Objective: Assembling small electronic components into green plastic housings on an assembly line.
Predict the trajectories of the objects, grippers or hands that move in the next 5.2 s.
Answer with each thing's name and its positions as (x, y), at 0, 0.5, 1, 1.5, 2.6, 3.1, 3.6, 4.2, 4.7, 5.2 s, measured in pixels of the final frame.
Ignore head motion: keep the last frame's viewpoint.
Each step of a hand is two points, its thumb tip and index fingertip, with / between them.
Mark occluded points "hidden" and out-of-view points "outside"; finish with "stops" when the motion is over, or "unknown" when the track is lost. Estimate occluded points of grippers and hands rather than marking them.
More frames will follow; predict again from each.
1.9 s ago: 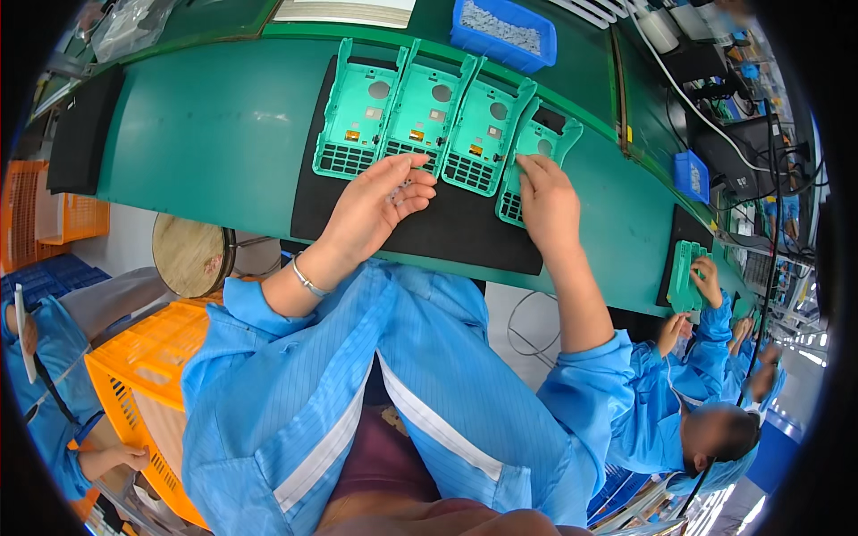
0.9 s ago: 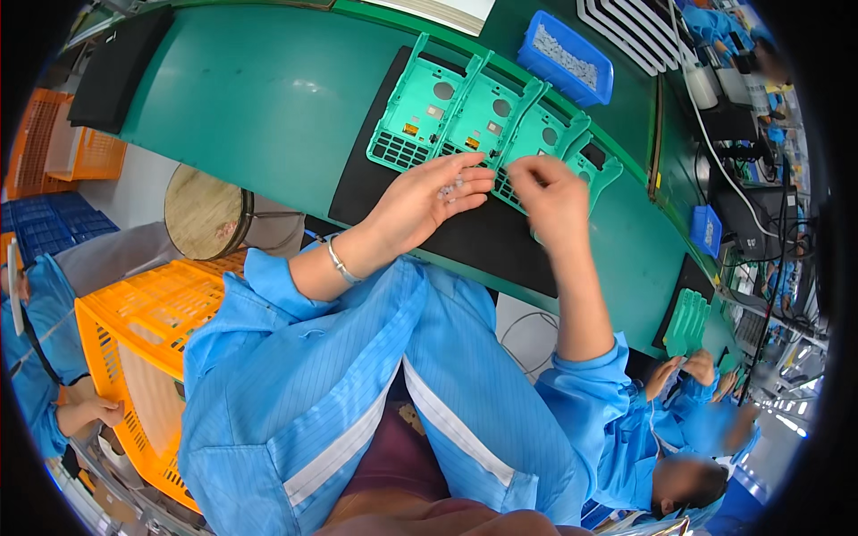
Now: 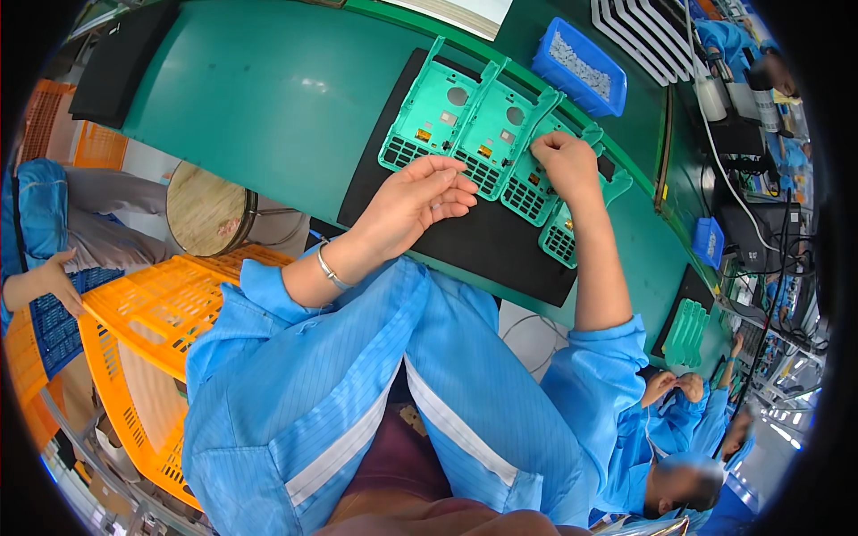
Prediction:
handful of small grey parts: (434, 201) (432, 191) (429, 180) (420, 180) hidden (392, 181) (378, 174) (374, 159) (374, 149) (358, 150)
left hand: (450, 170)/(470, 167) (440, 150)/(451, 146) (443, 148)/(454, 142) (430, 145)/(444, 138) (442, 160)/(456, 161) (399, 143)/(421, 139) (387, 140)/(407, 132) (374, 123)/(397, 112) (358, 118)/(391, 106) (354, 120)/(373, 105)
right hand: (538, 149)/(537, 149) (536, 148)/(538, 150) (542, 168)/(536, 145) (544, 171)/(537, 145) (472, 167)/(471, 166) (487, 115)/(493, 124) (485, 114)/(490, 123) (495, 146)/(483, 118) (397, 168)/(399, 160) (435, 113)/(438, 120)

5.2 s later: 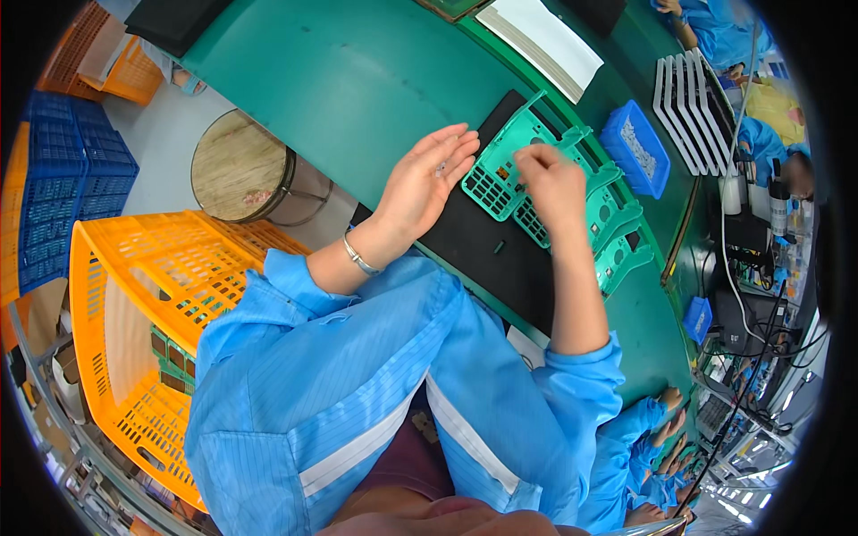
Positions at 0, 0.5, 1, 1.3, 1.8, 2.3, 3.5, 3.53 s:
right hand: (518, 157)/(515, 162) (511, 145)/(511, 148) (514, 162)/(511, 146) (507, 174)/(507, 149) (593, 239)/(597, 214) (576, 241)/(579, 212) (594, 286)/(598, 262) (595, 286)/(598, 262)

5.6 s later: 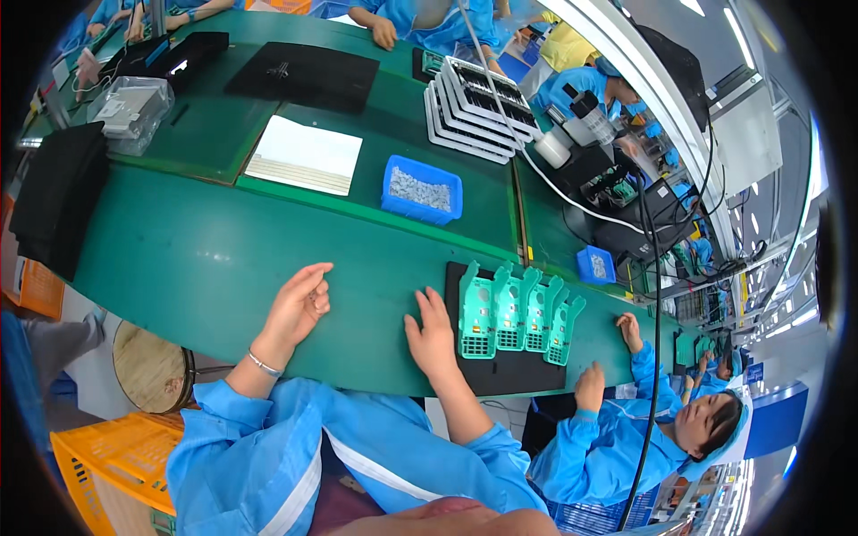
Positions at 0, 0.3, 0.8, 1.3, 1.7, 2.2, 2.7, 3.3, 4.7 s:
black mat with four green housings: (507, 332) (522, 329) (602, 336) stops
left hand: (318, 271)/(331, 267) (299, 263)/(315, 272) outside (378, 529)/(378, 533) outside outside outside (155, 503)/(154, 515) (308, 226)/(321, 219)
right hand: (410, 318)/(421, 294) (432, 311)/(441, 291) (350, 318)/(342, 300) stops

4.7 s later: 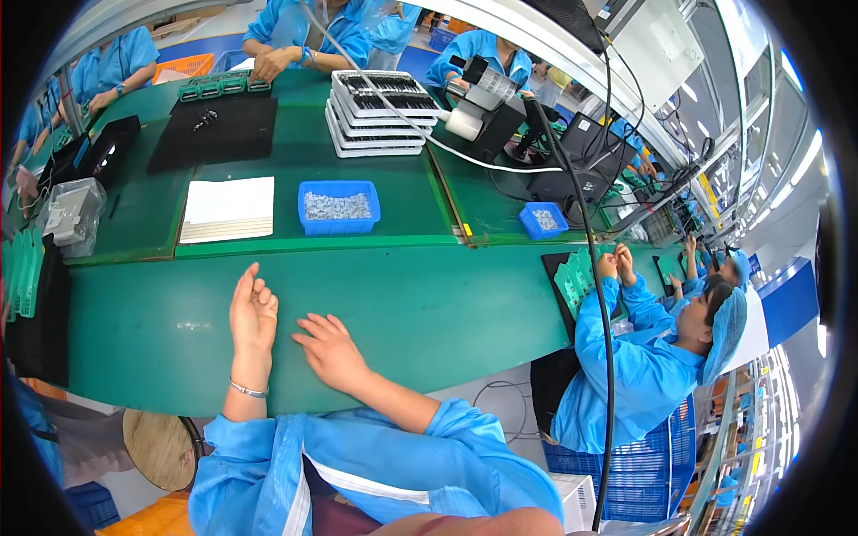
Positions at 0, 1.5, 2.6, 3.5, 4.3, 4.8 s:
left hand: (245, 273)/(256, 264) (280, 289)/(286, 276) (290, 286)/(298, 280) (295, 290)/(300, 286) (294, 291)/(301, 288) (285, 284)/(294, 280)

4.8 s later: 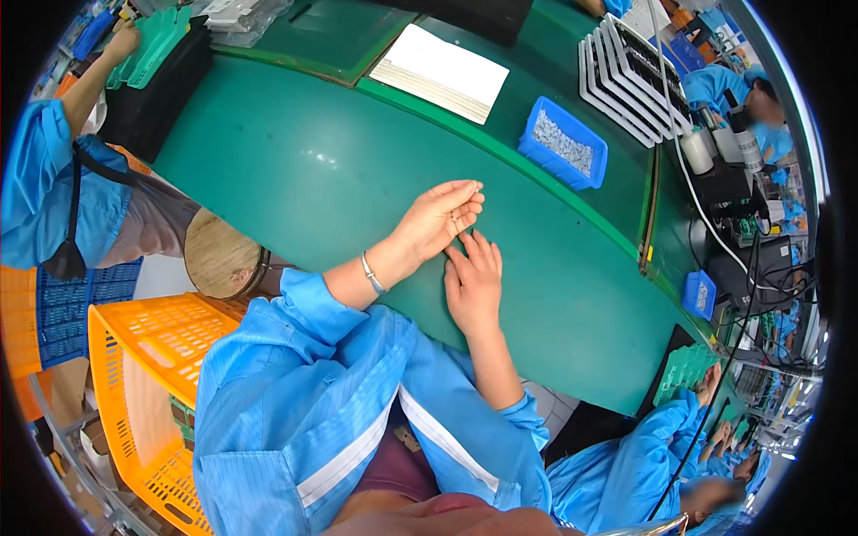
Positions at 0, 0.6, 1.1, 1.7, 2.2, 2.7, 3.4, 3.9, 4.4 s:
left hand: (468, 187)/(478, 188) (475, 198)/(483, 193) (474, 198)/(479, 196) (472, 194)/(479, 194) (469, 202)/(476, 201) (477, 209)/(484, 208) (456, 190)/(467, 184) stops
right hand: (453, 265)/(452, 249) (453, 267)/(452, 251) (452, 267)/(452, 251) (469, 263)/(467, 247) (482, 218)/(482, 211) (489, 219)/(488, 216) (490, 213)/(487, 210) (484, 211)/(481, 209) (480, 212)/(476, 209)

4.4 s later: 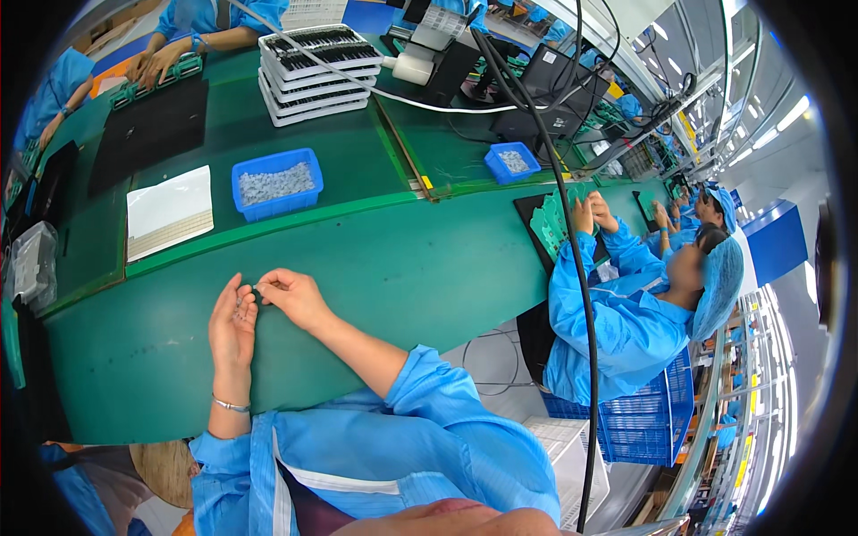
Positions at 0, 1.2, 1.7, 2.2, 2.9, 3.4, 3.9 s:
small grey part: (255, 287) (271, 278) (275, 282) (260, 288) (260, 287) (266, 284) (269, 281)
left hand: (227, 292)/(236, 278) (246, 278)/(254, 268) (246, 283)/(255, 271) (242, 287)/(248, 275) (244, 288)/(250, 276) (247, 285)/(254, 276) (223, 279)/(239, 278)
right hand: (259, 289)/(257, 289) (277, 275)/(276, 277) (276, 281)/(275, 280) (267, 287)/(264, 285) (267, 286)/(264, 286) (270, 284)/(268, 283) (275, 280)/(273, 279)

